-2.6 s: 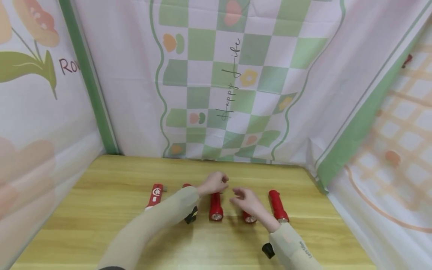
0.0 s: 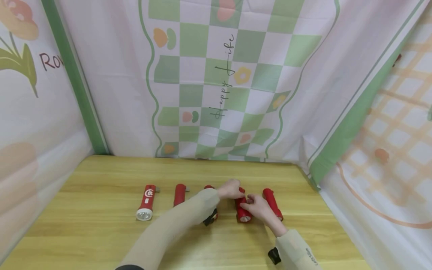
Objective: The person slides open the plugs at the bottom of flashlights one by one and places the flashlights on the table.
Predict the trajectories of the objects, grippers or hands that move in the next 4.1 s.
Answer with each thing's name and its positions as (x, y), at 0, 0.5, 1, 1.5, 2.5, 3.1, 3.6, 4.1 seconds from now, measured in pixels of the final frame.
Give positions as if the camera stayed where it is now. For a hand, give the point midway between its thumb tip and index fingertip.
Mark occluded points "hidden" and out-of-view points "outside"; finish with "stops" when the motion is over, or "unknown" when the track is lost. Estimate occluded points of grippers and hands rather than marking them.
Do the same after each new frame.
left hand: (250, 194) (250, 194) (250, 194) (250, 193) (248, 185) (246, 182) (243, 182) (242, 181)
right hand: (254, 200) (253, 200) (252, 201) (249, 201) (248, 200) (246, 198) stops

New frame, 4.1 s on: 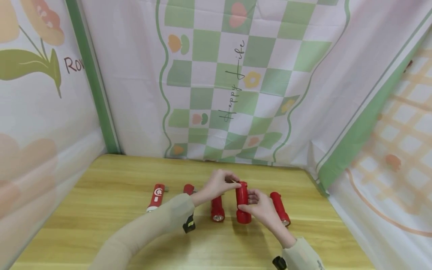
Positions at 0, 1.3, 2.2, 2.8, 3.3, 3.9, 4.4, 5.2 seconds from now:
red flashlight: (242, 202) (239, 203) (239, 204) (237, 203) stops
right hand: (251, 199) (248, 201) (247, 202) (244, 200) stops

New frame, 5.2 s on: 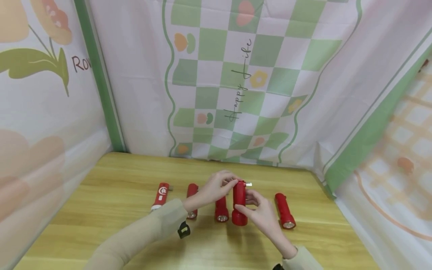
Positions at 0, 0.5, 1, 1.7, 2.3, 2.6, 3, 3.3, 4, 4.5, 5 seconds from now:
red flashlight: (240, 202) (241, 202) (243, 202) (245, 201) (246, 201) stops
left hand: (249, 181) (251, 182) (253, 182) (254, 181) (256, 181) (256, 181) (257, 181) (257, 181) (257, 181) (258, 184) (258, 185)
right hand: (247, 199) (249, 198) (251, 197) (253, 196) (255, 196) (255, 196) (256, 195) (257, 195) (257, 195) (257, 198) (257, 199)

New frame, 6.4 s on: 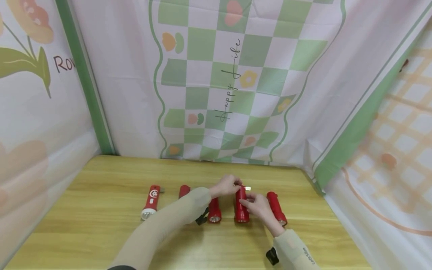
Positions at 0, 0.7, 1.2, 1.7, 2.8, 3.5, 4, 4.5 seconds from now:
left hand: (250, 187) (246, 192) (246, 195) (244, 196) (250, 198) (256, 185) (263, 186) (270, 188)
right hand: (251, 199) (251, 199) (251, 200) (251, 201) (254, 201) (261, 198) (268, 196) (276, 196)

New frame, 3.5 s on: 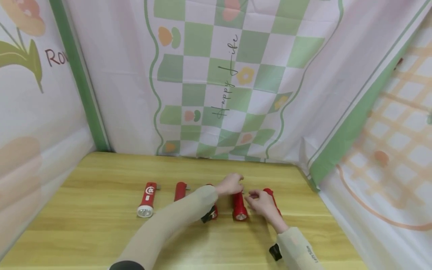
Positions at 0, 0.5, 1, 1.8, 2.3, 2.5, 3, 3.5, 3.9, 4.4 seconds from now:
left hand: (252, 182) (259, 183) (267, 185) (273, 193) (274, 199) stops
right hand: (257, 195) (264, 193) (272, 193) (281, 194) (284, 198) (284, 200) (283, 202) (280, 203) (279, 203) (277, 200)

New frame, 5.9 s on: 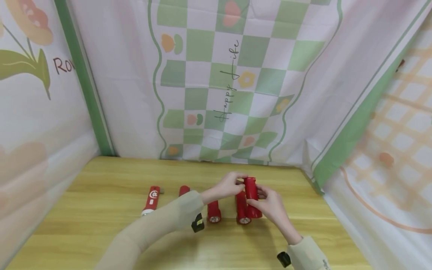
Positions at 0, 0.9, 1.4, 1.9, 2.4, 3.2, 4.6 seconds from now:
red flashlight: (252, 197) (241, 196) (235, 197) (230, 197) stops
left hand: (255, 181) (242, 180) (234, 180) stops
right hand: (260, 192) (249, 191) (243, 191) (238, 192) stops

